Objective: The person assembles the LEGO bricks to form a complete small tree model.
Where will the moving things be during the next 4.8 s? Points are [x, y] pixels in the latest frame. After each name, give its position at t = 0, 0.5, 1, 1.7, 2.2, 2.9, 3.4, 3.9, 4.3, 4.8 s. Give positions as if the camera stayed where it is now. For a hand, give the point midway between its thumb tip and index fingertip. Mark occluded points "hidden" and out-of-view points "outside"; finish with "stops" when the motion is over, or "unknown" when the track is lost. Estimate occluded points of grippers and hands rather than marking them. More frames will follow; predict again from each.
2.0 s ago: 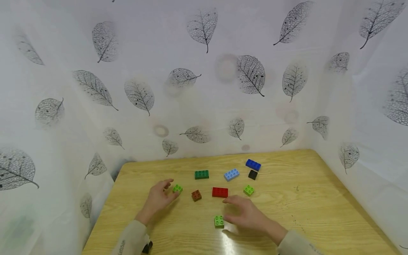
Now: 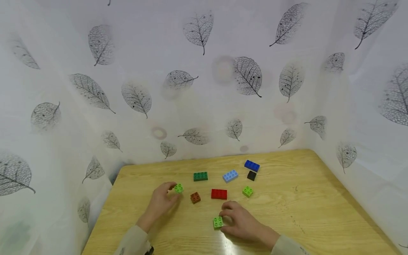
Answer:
lime green square brick: [178, 188] [191, 197] [204, 210] [214, 217] stops
left hand: [177, 191] [190, 200] [204, 213] [214, 220] [217, 223] stops

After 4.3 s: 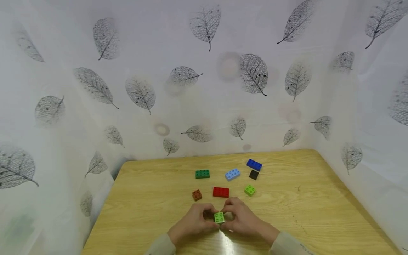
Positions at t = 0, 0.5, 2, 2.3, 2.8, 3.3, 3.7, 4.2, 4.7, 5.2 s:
lime green square brick: [250, 190] [250, 190] [250, 190] [250, 191] [248, 190] [247, 189] [238, 192] [226, 202] [220, 208] [217, 211]
right hand: [219, 222] [219, 222] [253, 192] [252, 193] [249, 191] [247, 190] [238, 194] [227, 204] [219, 210] [217, 215]

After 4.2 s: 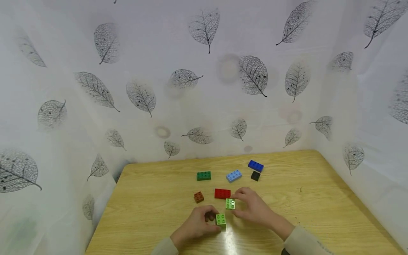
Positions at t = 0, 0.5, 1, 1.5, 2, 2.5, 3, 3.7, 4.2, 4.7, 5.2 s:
lime green square brick: [230, 204] [225, 211] [222, 214] stops
left hand: [220, 223] [221, 223] [220, 223] [220, 223] [220, 224] [221, 218] [219, 219] [218, 220] [219, 220] [214, 202] [214, 191]
right hand: [231, 206] [224, 213] [222, 218] stops

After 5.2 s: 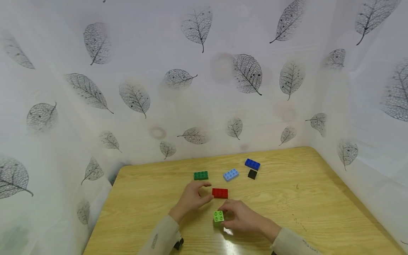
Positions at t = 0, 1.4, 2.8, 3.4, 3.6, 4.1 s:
red rectangular brick: [220, 193] [220, 194] [211, 201] [210, 207] stops
left hand: [211, 191] [214, 196] [205, 204] [205, 209] stops

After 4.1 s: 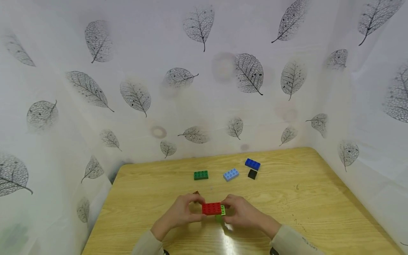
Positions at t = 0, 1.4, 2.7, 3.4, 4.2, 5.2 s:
left hand: [206, 212] [217, 210] [215, 212] [214, 212] [218, 211] [220, 210]
right hand: [220, 214] [216, 213] [216, 214] [217, 214] [224, 201] [233, 172]

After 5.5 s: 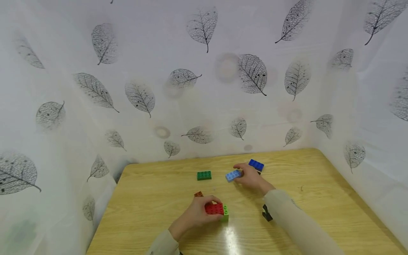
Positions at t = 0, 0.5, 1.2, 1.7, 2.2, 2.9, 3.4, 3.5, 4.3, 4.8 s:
light blue rectangular brick: [233, 175] [231, 178] [234, 180] [234, 182] [234, 188] [234, 201] [233, 206] stops
right hand: [234, 174] [231, 179] [232, 181] [232, 184] [231, 191] [230, 205] [230, 209] stops

